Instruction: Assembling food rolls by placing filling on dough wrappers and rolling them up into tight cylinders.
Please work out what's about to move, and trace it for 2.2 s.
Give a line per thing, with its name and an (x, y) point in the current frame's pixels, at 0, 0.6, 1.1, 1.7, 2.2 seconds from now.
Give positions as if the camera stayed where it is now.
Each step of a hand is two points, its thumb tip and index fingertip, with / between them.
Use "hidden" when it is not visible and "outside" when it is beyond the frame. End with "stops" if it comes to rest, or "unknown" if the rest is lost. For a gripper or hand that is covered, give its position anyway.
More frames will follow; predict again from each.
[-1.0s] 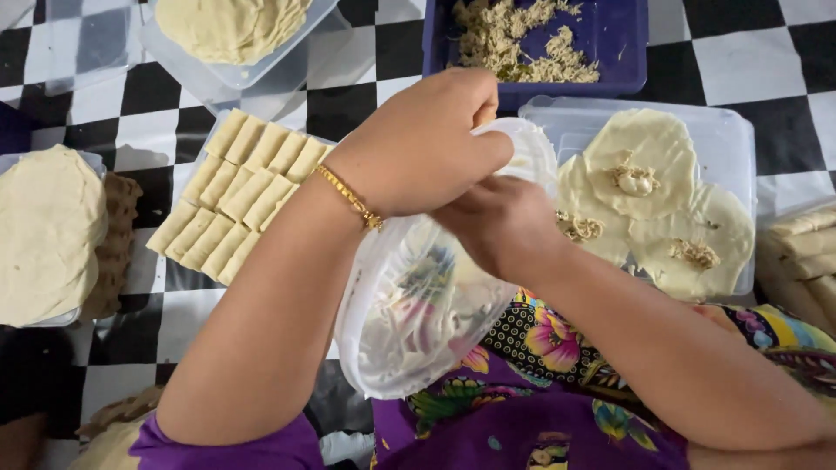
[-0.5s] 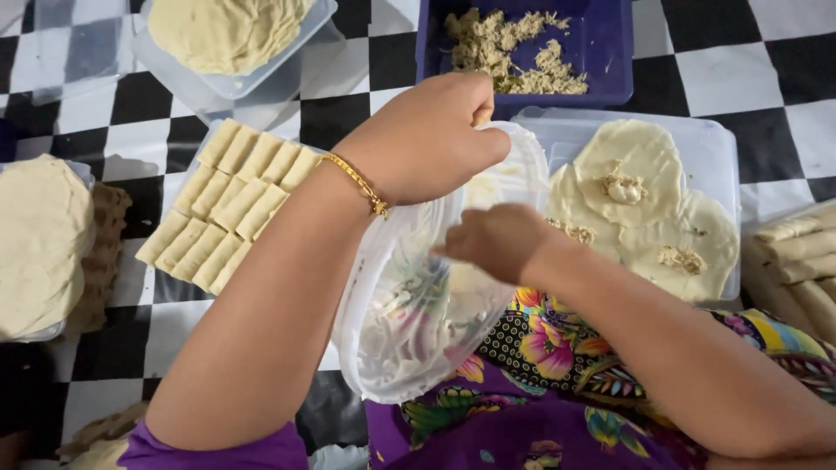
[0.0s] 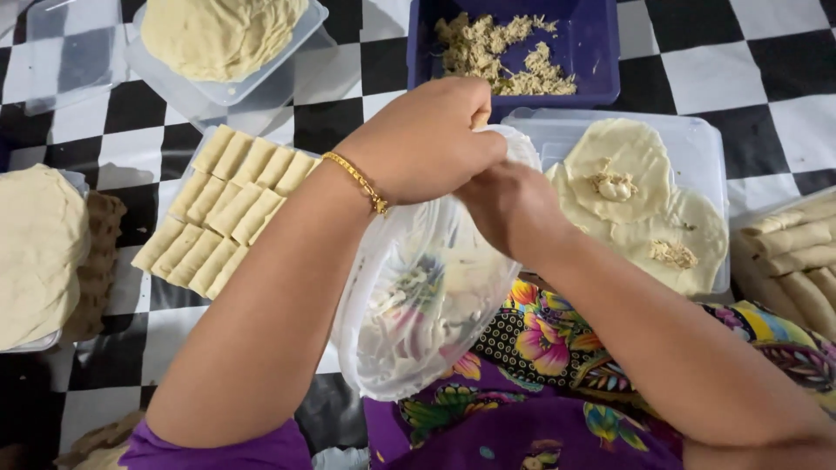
clear plastic tub smeared with white sauce: (435, 265) (442, 268) (446, 271) (450, 258) (459, 259)
left hand: (488, 140)/(458, 140) (486, 141)/(458, 143) (502, 141)/(476, 143) (515, 129)/(483, 136) (532, 136)/(502, 138)
right hand: (466, 190)/(444, 177) (473, 247)/(449, 240) (479, 196)/(460, 173) (504, 221)/(488, 199) (463, 269)/(458, 279)

